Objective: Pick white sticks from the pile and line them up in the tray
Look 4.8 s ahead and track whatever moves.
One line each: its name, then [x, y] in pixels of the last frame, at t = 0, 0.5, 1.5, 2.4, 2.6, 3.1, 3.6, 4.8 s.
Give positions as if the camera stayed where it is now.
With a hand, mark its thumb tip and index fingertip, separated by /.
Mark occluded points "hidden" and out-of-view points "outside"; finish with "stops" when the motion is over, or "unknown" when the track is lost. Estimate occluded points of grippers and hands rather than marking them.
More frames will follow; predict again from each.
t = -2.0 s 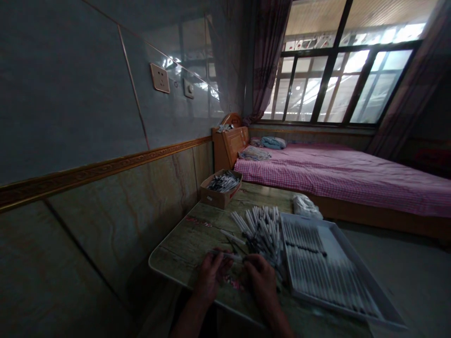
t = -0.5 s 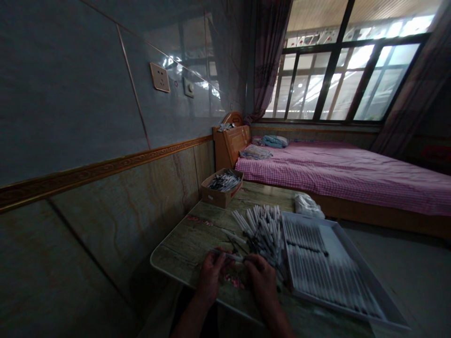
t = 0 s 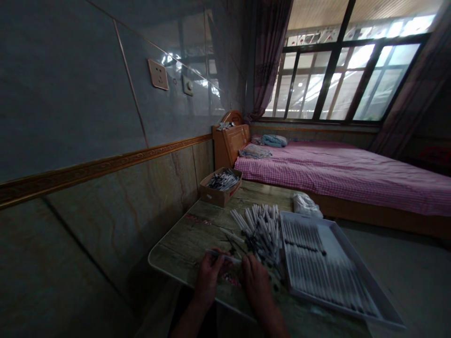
white pen sticks: [229, 259] [228, 258] [228, 260] [229, 260] [229, 259] [274, 251] [269, 261] [243, 261]
left hand: [225, 255]/[220, 253] [223, 254]/[219, 253] [225, 253]/[219, 253] [227, 253]/[222, 254] [227, 254]/[223, 254] [252, 258]/[261, 258] [256, 254]/[260, 258] [234, 243]/[232, 242]
right hand: [246, 261]/[240, 268] [243, 260]/[239, 272] [240, 262]/[238, 273] [242, 263]/[237, 275] [240, 261]/[237, 273] [275, 261]/[268, 265] [271, 278]/[267, 276] [254, 284]/[248, 271]

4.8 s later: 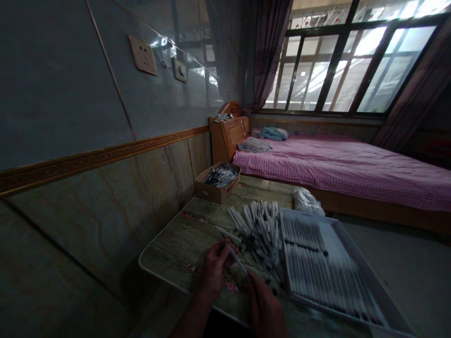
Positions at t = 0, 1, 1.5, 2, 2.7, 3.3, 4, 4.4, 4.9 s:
white pen sticks: [240, 264] [239, 267] [331, 236] [331, 235] hidden hidden hidden hidden hidden
white pen sticks: hidden hidden hidden hidden hidden hidden hidden [230, 249] [206, 247]
left hand: [230, 246]/[228, 243] [235, 247]/[233, 240] [218, 245]/[216, 240] [219, 248]/[220, 245] [219, 249]/[222, 245] [219, 250]/[223, 246] [219, 250]/[223, 247] [225, 252]/[230, 253] [206, 243]/[209, 248]
right hand: [251, 289]/[245, 273] [242, 285]/[235, 292] [328, 244]/[327, 251] [332, 243]/[331, 250] [319, 239]/[314, 234] [268, 244]/[266, 244] [266, 245]/[266, 248] [238, 262]/[238, 268] [245, 257]/[240, 258]

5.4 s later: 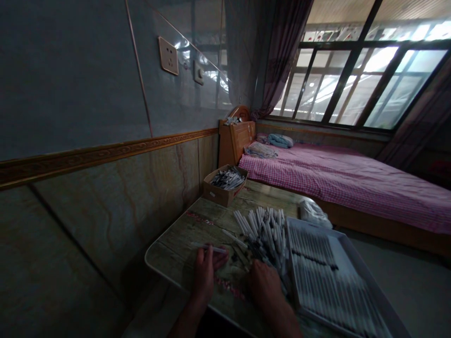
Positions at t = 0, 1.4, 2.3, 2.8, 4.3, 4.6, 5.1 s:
white pen sticks: [212, 249] [212, 249] [225, 251] [223, 246] [231, 252] stops
left hand: [212, 246]/[212, 249] [214, 243]/[212, 247] [229, 247]/[228, 253] [220, 247]/[218, 245] [229, 252]/[227, 250] stops
right hand: [258, 274]/[252, 274] [254, 289]/[249, 291] [243, 262]/[238, 266] [241, 265]/[235, 266] [243, 260]/[241, 257] stops

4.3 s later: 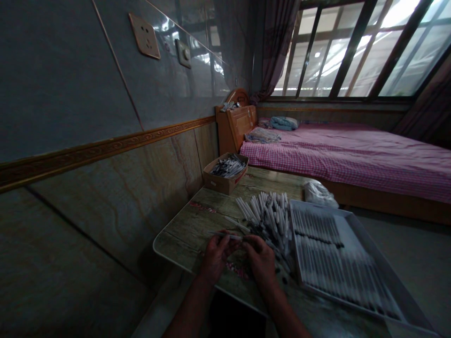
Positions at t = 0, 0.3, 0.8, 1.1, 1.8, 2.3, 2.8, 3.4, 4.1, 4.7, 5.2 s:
right hand: [244, 243]/[243, 240] [244, 243]/[243, 239] [243, 242]/[240, 239] [242, 243]/[240, 240] [241, 244]/[238, 239] [246, 242]/[243, 237] [244, 242]/[243, 242] [245, 243]/[242, 243] [246, 241]/[244, 251] stops

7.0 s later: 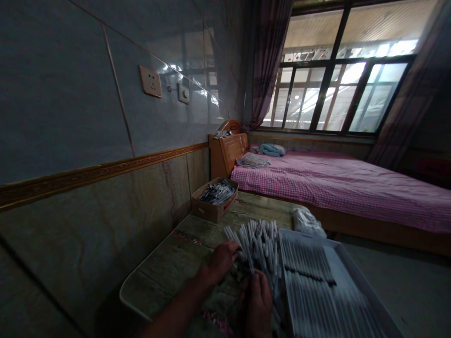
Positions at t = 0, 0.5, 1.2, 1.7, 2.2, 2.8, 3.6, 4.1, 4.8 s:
white pen sticks: [251, 263] [245, 258] [239, 258] [229, 264] [224, 265] [220, 267] [219, 273] [228, 264] [341, 260]
right hand: [256, 274]/[248, 276] [251, 273]/[244, 274] [250, 274]/[245, 274] [241, 277]/[239, 275] [239, 279]/[235, 277] [237, 280]/[233, 277] [233, 281]/[226, 286] [245, 286]/[240, 294] [347, 273]/[344, 280]

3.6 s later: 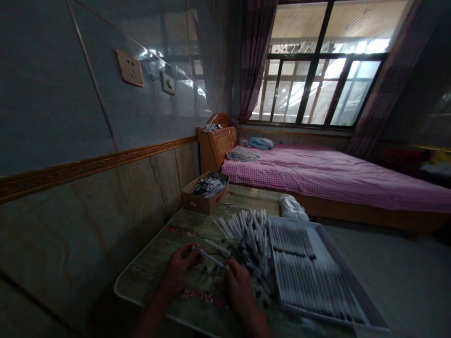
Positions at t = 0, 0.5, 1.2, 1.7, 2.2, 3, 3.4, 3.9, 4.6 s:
white pen sticks: [213, 260] [222, 251] [320, 238] [315, 239] hidden hidden hidden hidden hidden
white pen sticks: hidden hidden hidden hidden hidden hidden [221, 256] [198, 262] [206, 260]
left hand: [200, 250]/[199, 250] [201, 251]/[205, 247] [212, 259]/[213, 257] [212, 259]/[214, 258] [211, 258]/[212, 257] [212, 262]/[214, 261] [214, 263]/[218, 259] [197, 255]/[201, 259] [207, 264]/[210, 256]
right hand: [227, 266]/[220, 271] [237, 269]/[233, 276] [324, 248]/[321, 254] [316, 245]/[317, 253] [301, 242]/[296, 241] [279, 238]/[274, 237] [235, 263]/[230, 260] [223, 282]/[217, 280] [234, 265]/[228, 265]

